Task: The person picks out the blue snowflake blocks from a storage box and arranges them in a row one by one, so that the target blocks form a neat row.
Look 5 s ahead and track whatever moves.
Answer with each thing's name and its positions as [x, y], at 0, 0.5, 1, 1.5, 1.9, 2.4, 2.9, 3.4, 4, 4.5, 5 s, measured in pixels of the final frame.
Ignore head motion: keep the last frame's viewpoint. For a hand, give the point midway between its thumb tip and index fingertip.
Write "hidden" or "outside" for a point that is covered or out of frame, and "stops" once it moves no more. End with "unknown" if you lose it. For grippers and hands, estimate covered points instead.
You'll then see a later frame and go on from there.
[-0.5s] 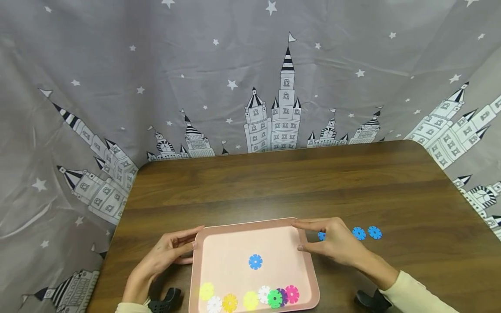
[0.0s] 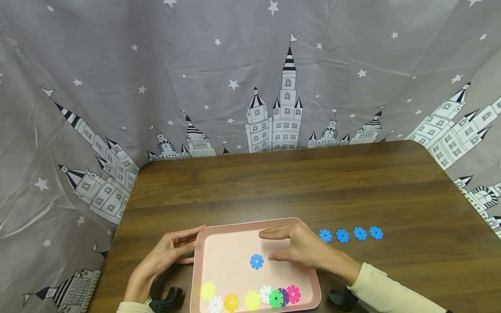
blue snowflake block: [257, 262] [257, 262] [256, 262] [256, 262] [257, 263] [258, 262] [260, 264] [277, 249] [332, 226] [383, 225] [399, 229]
right hand: [255, 245] [246, 251] [244, 260] [245, 261] [244, 263] [244, 262] [248, 265] [264, 248] [319, 226] [368, 223] [385, 226]

